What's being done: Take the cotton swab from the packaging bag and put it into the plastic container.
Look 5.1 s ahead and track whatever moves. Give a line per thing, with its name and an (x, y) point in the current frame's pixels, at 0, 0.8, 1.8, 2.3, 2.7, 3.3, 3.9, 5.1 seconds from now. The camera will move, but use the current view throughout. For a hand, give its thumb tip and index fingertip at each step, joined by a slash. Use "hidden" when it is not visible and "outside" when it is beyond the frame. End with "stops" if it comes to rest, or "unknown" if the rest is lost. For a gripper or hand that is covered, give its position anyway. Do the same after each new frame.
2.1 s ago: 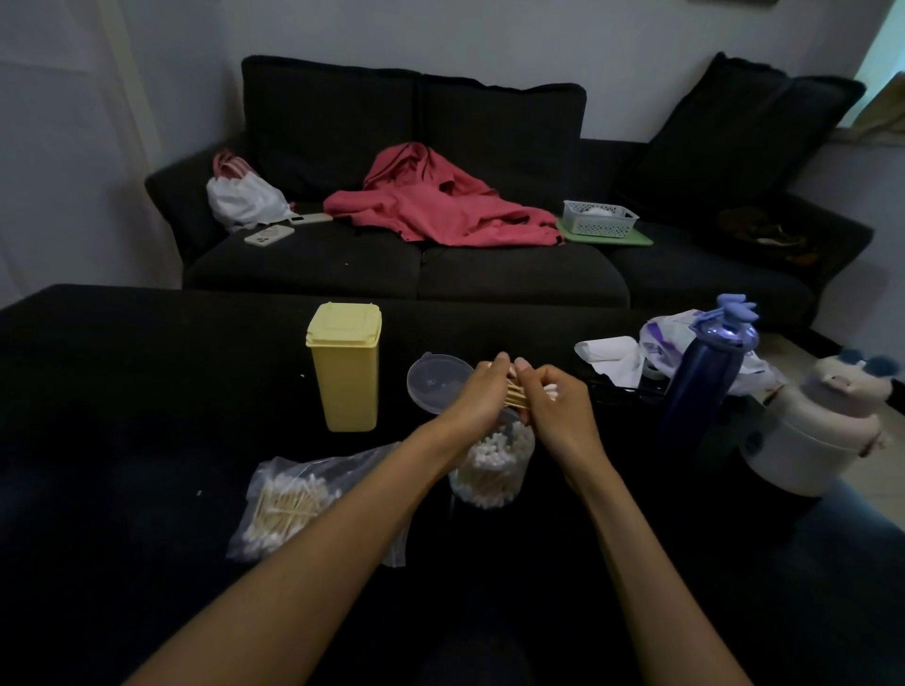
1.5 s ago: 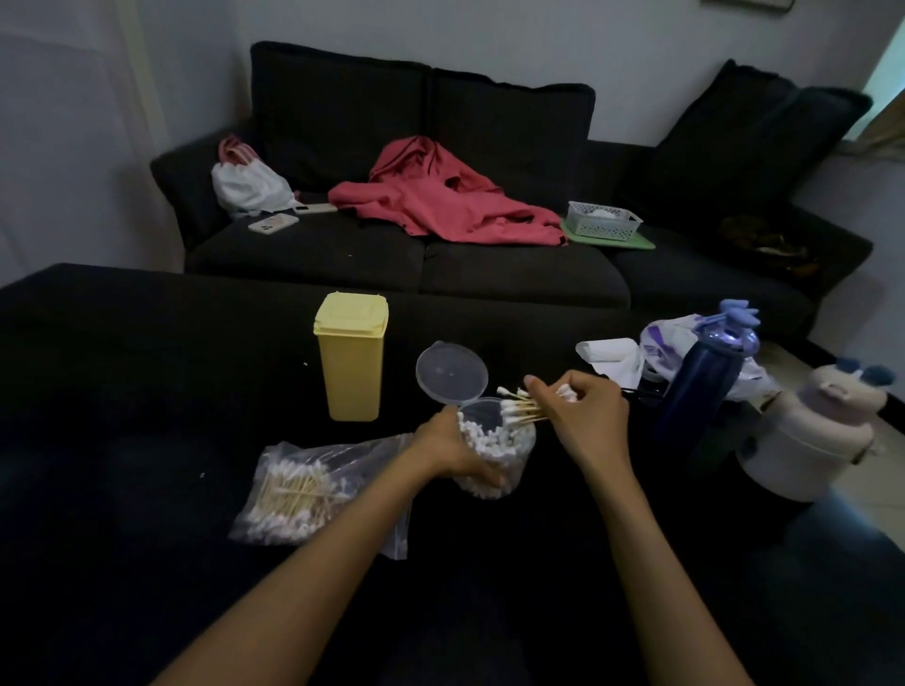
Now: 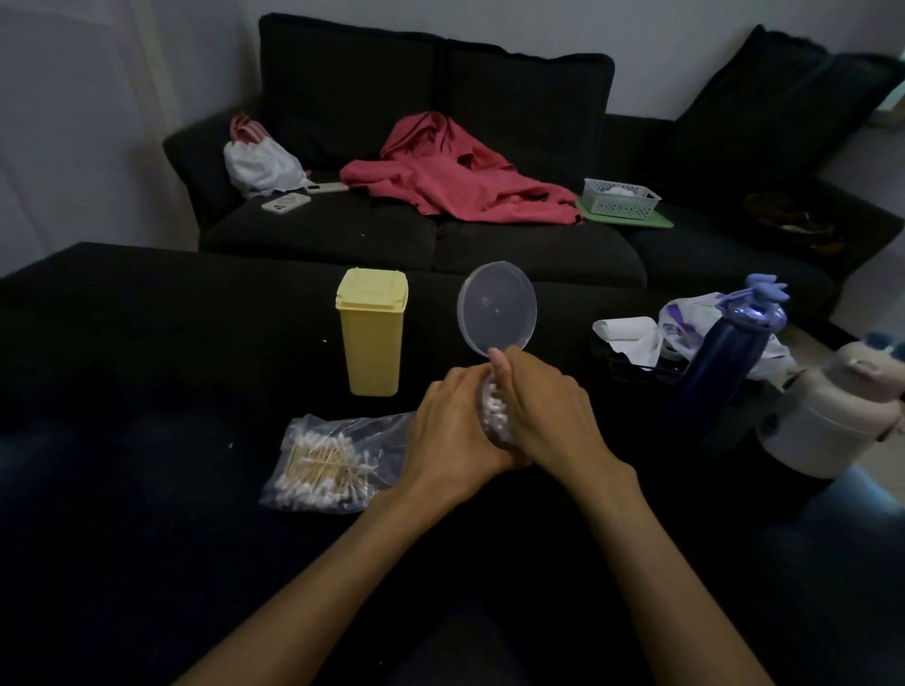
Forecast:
clear zip bag of cotton swabs: (339, 463) (339, 463) (339, 463) (356, 467) (361, 466) (389, 478) (390, 481) (380, 496)
round clear plastic container with hinged lid: (498, 413) (529, 463) (527, 453) (525, 445) stops
left hand: (538, 450)/(499, 362) (545, 497)/(523, 422) (529, 495)/(511, 376) (300, 421)/(305, 399) (340, 464)/(317, 475) (348, 500)/(371, 482) (380, 463)/(395, 457) (350, 468)/(381, 452)
right hand: (482, 362)/(487, 376) (505, 428)/(509, 415) (520, 400)/(519, 396) (424, 446)/(413, 445) (422, 473)/(410, 468) (415, 476)/(411, 486) (392, 481)/(407, 484) (415, 498)/(418, 493)

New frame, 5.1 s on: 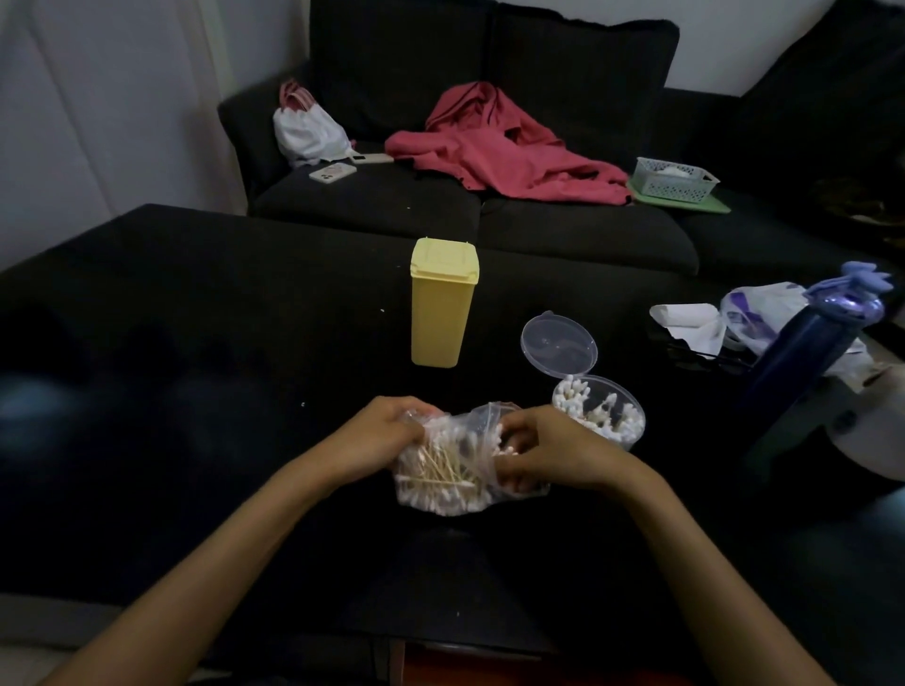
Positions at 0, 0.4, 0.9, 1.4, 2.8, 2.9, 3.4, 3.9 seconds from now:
clear zip bag of cotton swabs: (460, 460) (468, 453) (458, 439) (458, 438) (459, 410) stops
bunch of cotton swabs: (502, 447) (509, 434) (505, 434) (497, 424) (606, 356) (614, 355) (639, 370) (639, 354)
left hand: (424, 432)/(455, 419) (433, 430)/(433, 403) (442, 443)/(435, 407) (451, 412)/(443, 399) (453, 363)/(450, 315) (496, 318)/(502, 322) (625, 334)/(616, 392) (624, 323)/(624, 358)
right hand: (487, 465)/(489, 461) (497, 444)/(497, 447) (494, 443)/(490, 435) (488, 430)/(479, 421) (619, 356)/(615, 349) (627, 358)/(622, 349) (655, 365)/(646, 350) (647, 354)/(642, 346)

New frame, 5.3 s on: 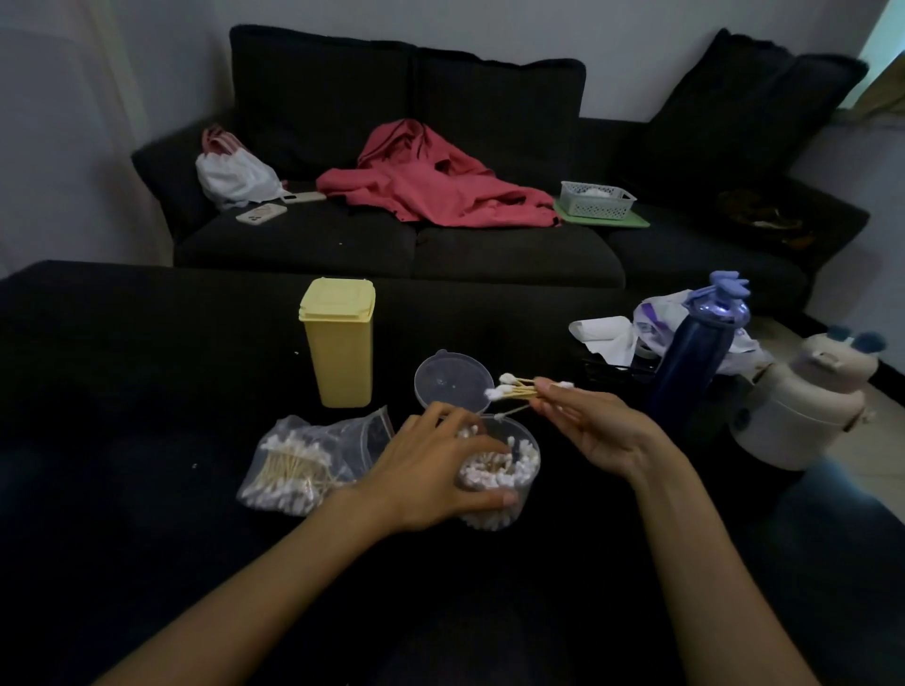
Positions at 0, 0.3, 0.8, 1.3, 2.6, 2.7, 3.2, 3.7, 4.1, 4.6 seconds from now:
bunch of cotton swabs: (526, 390) (512, 416) (495, 432) (487, 429) hidden hidden hidden hidden hidden hidden
left hand: (514, 493)/(513, 437) (502, 497)/(492, 434) (461, 436)/(456, 426) (465, 425)/(458, 408) (464, 421)/(471, 411) (462, 427)/(468, 415) (465, 423)/(468, 407) (471, 426)/(492, 403) (436, 442)/(477, 405) (429, 498)/(465, 414)
right hand: (536, 386)/(527, 385) (521, 412)/(515, 406) (487, 427)/(479, 415) (488, 440)/(481, 419) (491, 392)/(499, 383) (487, 395)/(493, 377) (486, 415)/(480, 411) (494, 424)/(487, 414) (489, 450)/(471, 411) (491, 490)/(482, 421)

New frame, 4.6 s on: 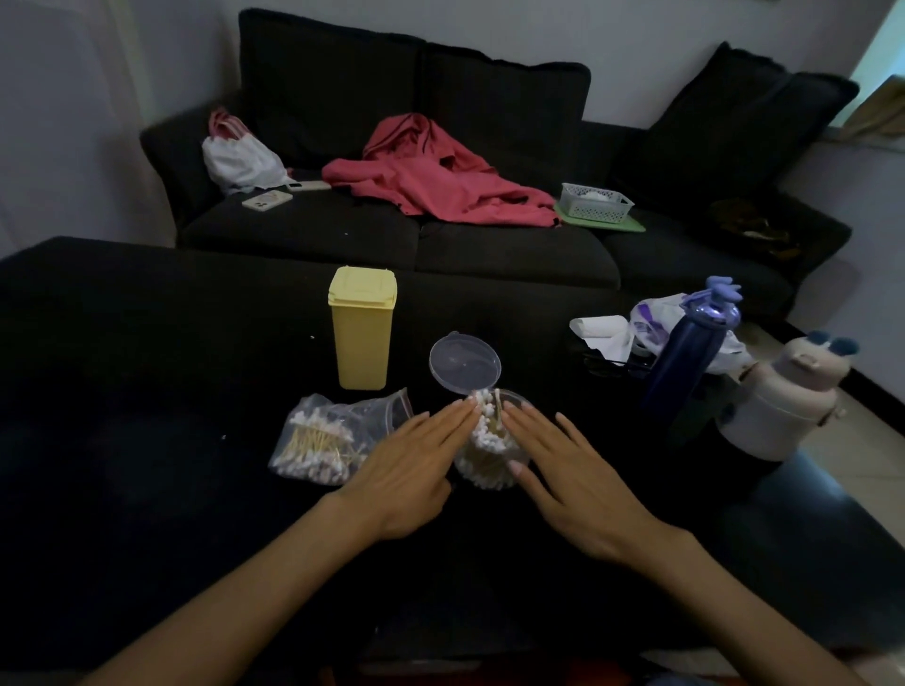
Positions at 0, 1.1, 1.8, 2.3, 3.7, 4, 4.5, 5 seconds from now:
clear zip bag of cotton swabs: (335, 438) (335, 438) (343, 462) (354, 464) (377, 456) (375, 458) (384, 461) (387, 462)
left hand: (447, 470)/(482, 395) (331, 406)/(364, 370) (334, 461)/(310, 453) (335, 474)/(342, 469) (371, 467)/(375, 441) (377, 447)/(382, 437) (370, 445)/(381, 447) (367, 459)/(382, 441)
right hand: (505, 462)/(498, 402) (454, 401)/(433, 392) (407, 470)/(389, 462) (394, 466)/(391, 473) (401, 438)/(417, 470) (389, 451)/(389, 446) (382, 449)/(397, 461) (386, 467)/(397, 475)

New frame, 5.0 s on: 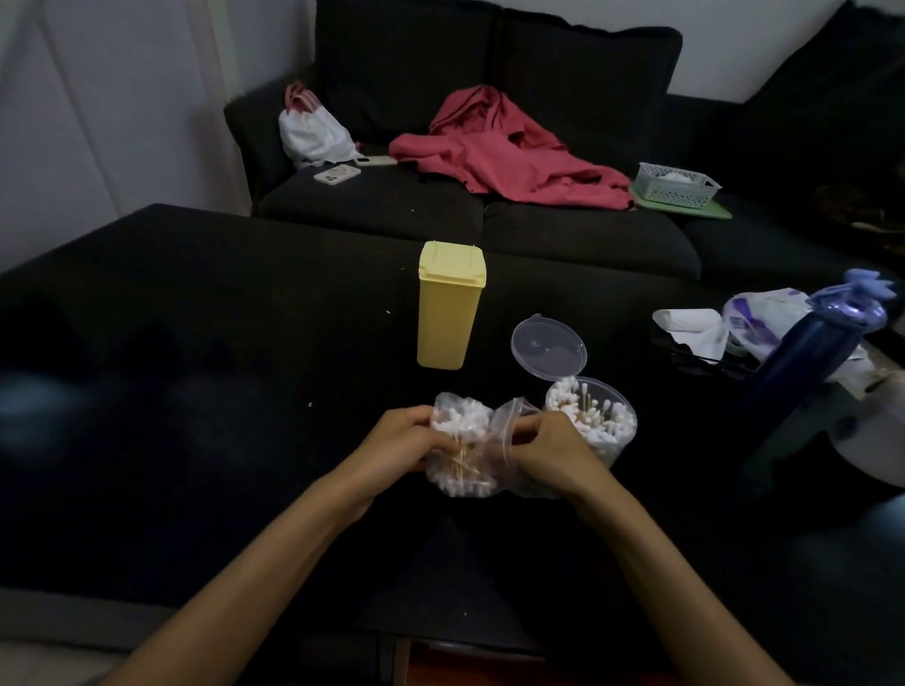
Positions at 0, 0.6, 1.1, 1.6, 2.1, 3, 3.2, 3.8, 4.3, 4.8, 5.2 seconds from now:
clear zip bag of cotton swabs: (482, 447) (476, 458) (484, 454) (474, 446) (482, 456) (443, 420) (450, 405) stops
bunch of cotton swabs: hidden hidden hidden (508, 436) (514, 449) (550, 390) (567, 382) (621, 371) (624, 349) (625, 355) (641, 360)
left hand: (457, 442)/(471, 424) (484, 435)/(475, 413) (464, 410)/(471, 413) (449, 403)/(454, 400) (456, 420)/(474, 408) (417, 388)/(389, 372) (447, 332)/(438, 326) (607, 330)/(613, 386) (603, 317)/(616, 350) (610, 331)/(619, 363) (607, 348)/(586, 353)
right hand: (475, 451)/(484, 460) (466, 451)/(478, 452) (473, 443)/(478, 439) (489, 448)/(490, 442) (501, 453)/(496, 452) (558, 381)/(555, 375) (576, 369)/(572, 367) (623, 348)/(605, 356) (630, 330)/(621, 332) (632, 348)/(627, 348) (652, 356)/(638, 358)

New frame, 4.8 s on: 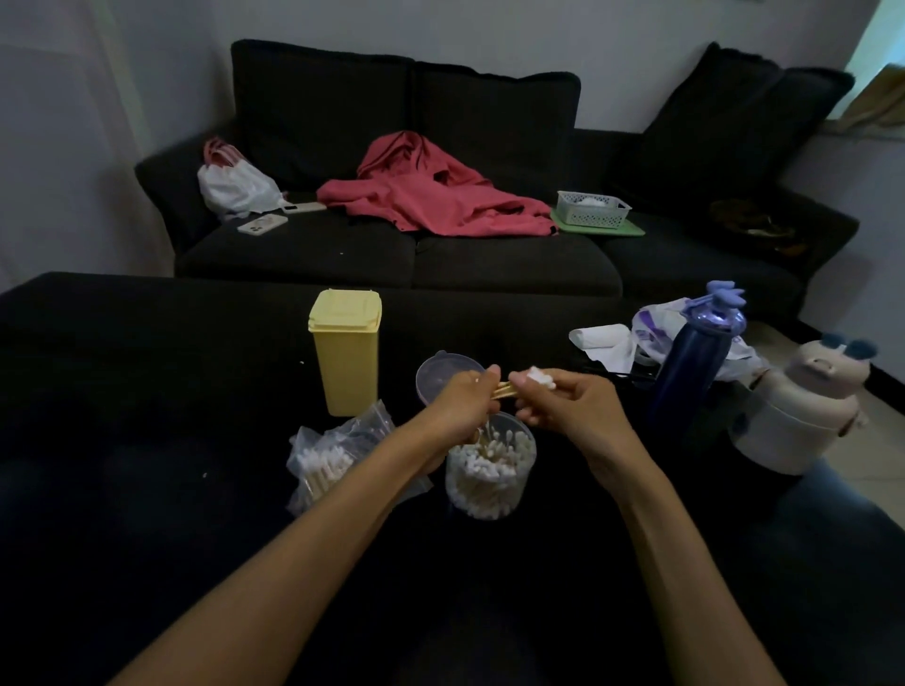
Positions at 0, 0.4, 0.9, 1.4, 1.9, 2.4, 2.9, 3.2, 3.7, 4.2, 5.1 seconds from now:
clear zip bag of cotton swabs: (341, 458) (341, 458) (341, 458) (341, 458) (341, 458) (341, 458) (341, 458) (341, 458) (341, 458) (341, 458) (361, 487)
bunch of cotton swabs: (511, 386) (529, 388) (510, 398) (493, 417) (493, 424) hidden hidden hidden hidden hidden hidden
left hand: (497, 363)/(510, 394) (493, 381)/(482, 386) (490, 453)/(477, 397) (489, 453)/(476, 399) (493, 452)/(474, 395) (490, 450)/(493, 397) (486, 453)/(480, 393) (493, 448)/(494, 398) (492, 443)/(490, 397) (300, 458)/(277, 452) (317, 482)/(331, 481)
right hand: (512, 379)/(509, 379) (536, 383)/(528, 386) (510, 398)/(509, 393) (484, 413)/(484, 403) (488, 434)/(484, 414) (499, 413)/(493, 406) (502, 403)/(495, 407) (498, 421)/(500, 404) (501, 413)/(501, 412) (398, 420)/(386, 401) (380, 501)/(380, 503)

